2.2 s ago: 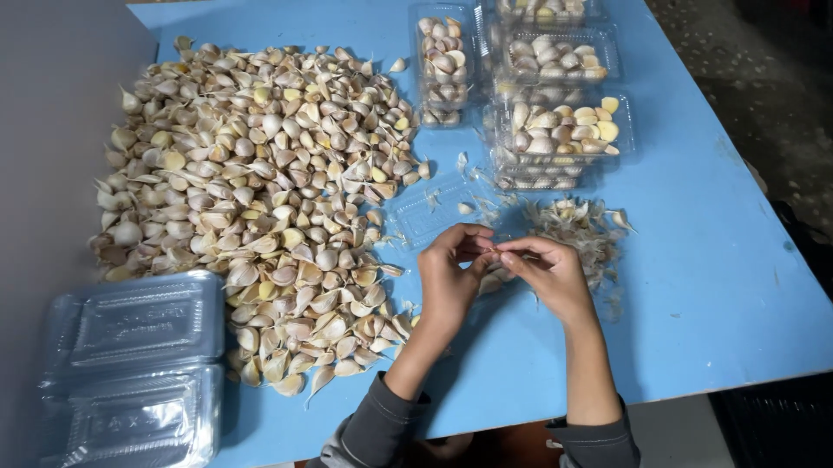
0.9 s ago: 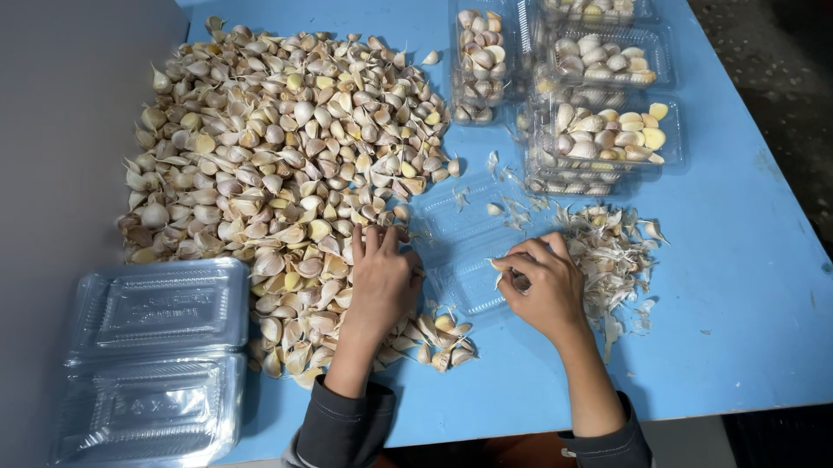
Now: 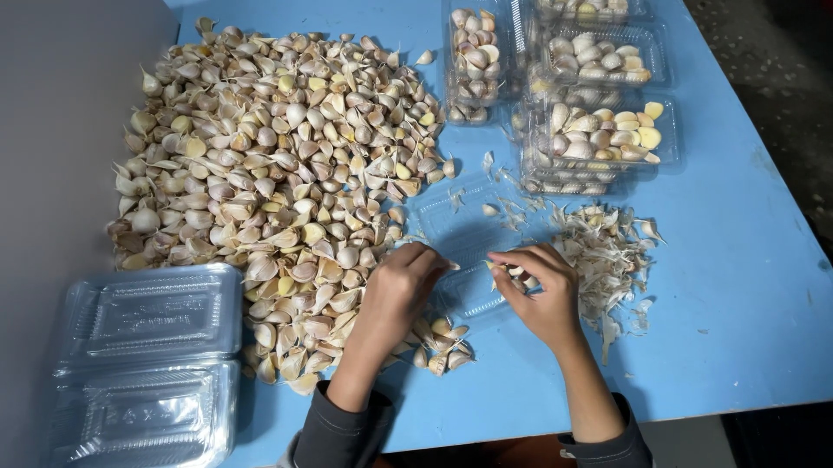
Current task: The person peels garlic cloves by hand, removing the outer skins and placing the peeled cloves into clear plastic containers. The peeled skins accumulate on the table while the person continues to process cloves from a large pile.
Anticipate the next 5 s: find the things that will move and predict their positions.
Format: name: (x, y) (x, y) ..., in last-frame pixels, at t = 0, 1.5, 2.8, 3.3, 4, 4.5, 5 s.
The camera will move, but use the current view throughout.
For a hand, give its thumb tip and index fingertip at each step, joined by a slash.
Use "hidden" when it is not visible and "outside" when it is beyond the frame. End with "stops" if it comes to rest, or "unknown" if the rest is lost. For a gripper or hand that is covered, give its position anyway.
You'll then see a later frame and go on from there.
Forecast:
slender pinkish garlic clove: (452, 265) (603, 247) (598, 252) (584, 242) (603, 241) stops
left hand: (447, 269)/(447, 271) (606, 255)/(602, 237) (596, 251)/(593, 244) (585, 237)/(580, 231) (589, 239)/(593, 231) (586, 239)/(589, 231) (581, 236)/(580, 231)
right hand: (495, 268)/(491, 257) (621, 246)/(614, 251) (607, 253)/(605, 255) (612, 250)/(610, 259) (624, 252)/(632, 234) (617, 247)/(623, 241) (615, 250)/(621, 244)

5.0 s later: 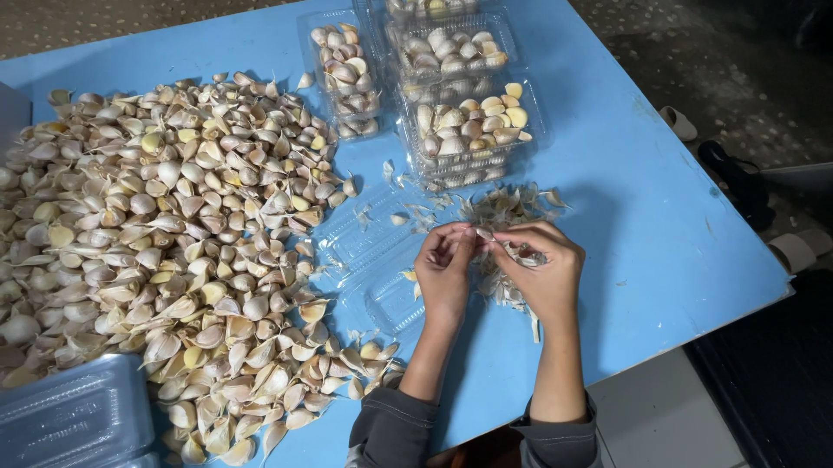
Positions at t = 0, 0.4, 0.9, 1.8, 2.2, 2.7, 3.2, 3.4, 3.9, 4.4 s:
left hand: (470, 231)/(470, 225) (469, 229)/(465, 225) (488, 236)/(479, 223) (474, 232)/(475, 221) (484, 236)/(476, 217) (479, 238)/(471, 223) (496, 239)/(487, 226) (498, 242)/(489, 229) (471, 233)/(466, 219) (477, 235)/(484, 235)

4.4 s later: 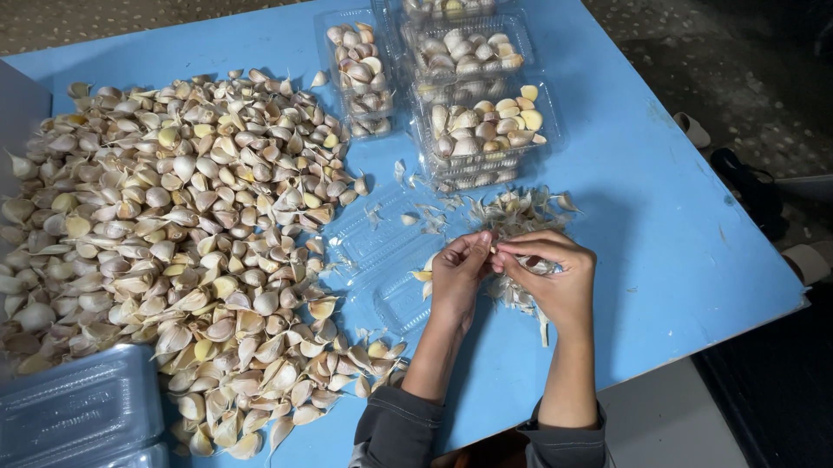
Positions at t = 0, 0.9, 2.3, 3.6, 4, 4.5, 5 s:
slender pinkish garlic clove: (493, 247) (491, 252) (487, 249) (490, 243) (497, 243) (513, 248) (516, 247)
left hand: (489, 237)/(496, 236) (486, 237)/(486, 248) (485, 241)/(485, 233) (490, 246)/(486, 237) (496, 252)/(495, 234) (510, 257)/(511, 237) (515, 257)/(516, 240)
right hand: (496, 255)/(500, 248) (502, 254)/(500, 255) (487, 256)/(488, 250) (496, 253)/(496, 248) (501, 247)/(501, 247) (520, 251)/(521, 249) (549, 243)/(542, 231)

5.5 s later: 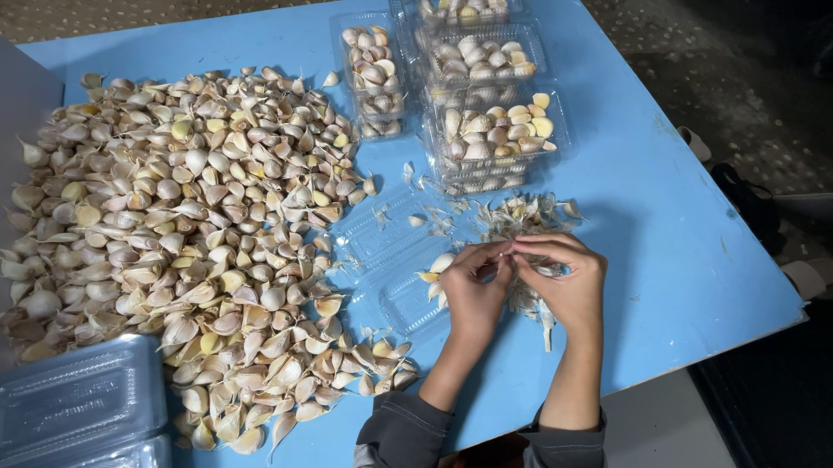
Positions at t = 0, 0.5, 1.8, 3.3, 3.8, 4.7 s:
left hand: (509, 258)/(509, 241) (506, 260)/(505, 235) (515, 265)/(524, 259) (409, 353)/(393, 324) (389, 347)/(379, 336) (328, 314)/(331, 311)
right hand: (515, 255)/(512, 245) (513, 254)/(510, 251) (530, 243)/(533, 232) (433, 286)/(430, 280) (405, 284)/(405, 283) (414, 270)/(414, 270)

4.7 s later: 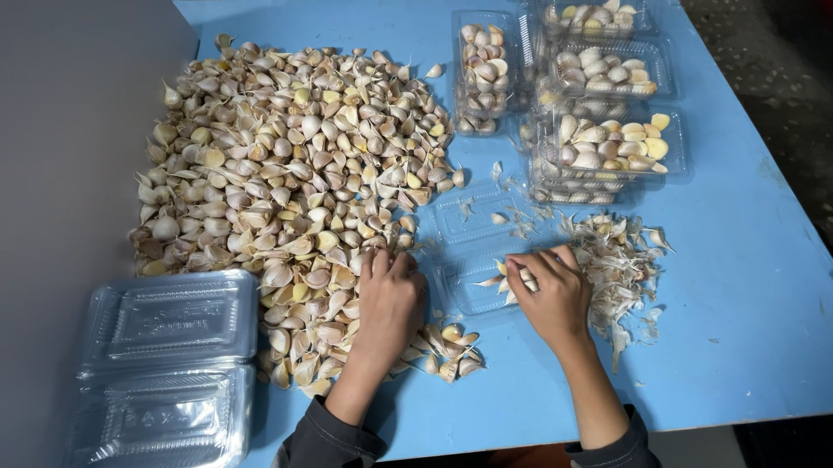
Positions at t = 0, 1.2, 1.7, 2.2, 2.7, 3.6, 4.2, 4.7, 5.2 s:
left hand: (414, 288)/(417, 286) (599, 235)/(595, 231) (591, 260)/(584, 244) (585, 253)/(584, 238) (604, 263)/(604, 247) (622, 278)/(610, 244) (598, 264)/(597, 242) (605, 265)/(610, 257) (612, 272)/(593, 241)
right hand: (510, 262)/(509, 262) (595, 257)/(611, 246) (611, 254)/(603, 247) (594, 263)/(601, 241) (604, 259)/(607, 241) (632, 254)/(626, 241) (605, 259)/(611, 253) (605, 268)/(610, 266) (635, 261)/(618, 260)

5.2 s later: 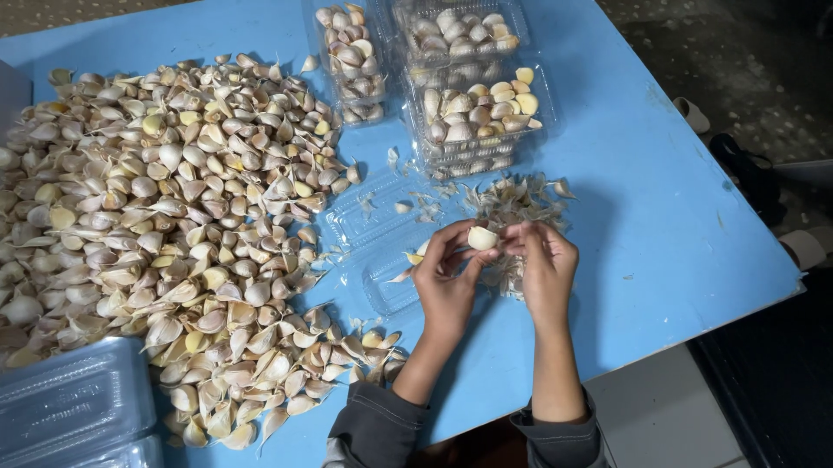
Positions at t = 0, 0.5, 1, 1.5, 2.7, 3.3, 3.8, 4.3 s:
plump cream garlic clove: (482, 238) (479, 238) (487, 236) (476, 229) (498, 232) (491, 237) (493, 248) (495, 246)
left hand: (496, 245)/(471, 218) (491, 244)/(479, 226) (496, 246)/(480, 239) (481, 246)/(479, 234) (491, 246)/(475, 217) (488, 250)/(483, 219) (502, 254)/(495, 233) (503, 253)/(494, 234)
right hand: (522, 227)/(506, 229) (496, 235)/(496, 228) (500, 237)/(501, 231) (484, 243)/(492, 229) (517, 227)/(518, 225) (506, 232)/(510, 230) (506, 238)/(510, 236) (513, 246)/(514, 239)

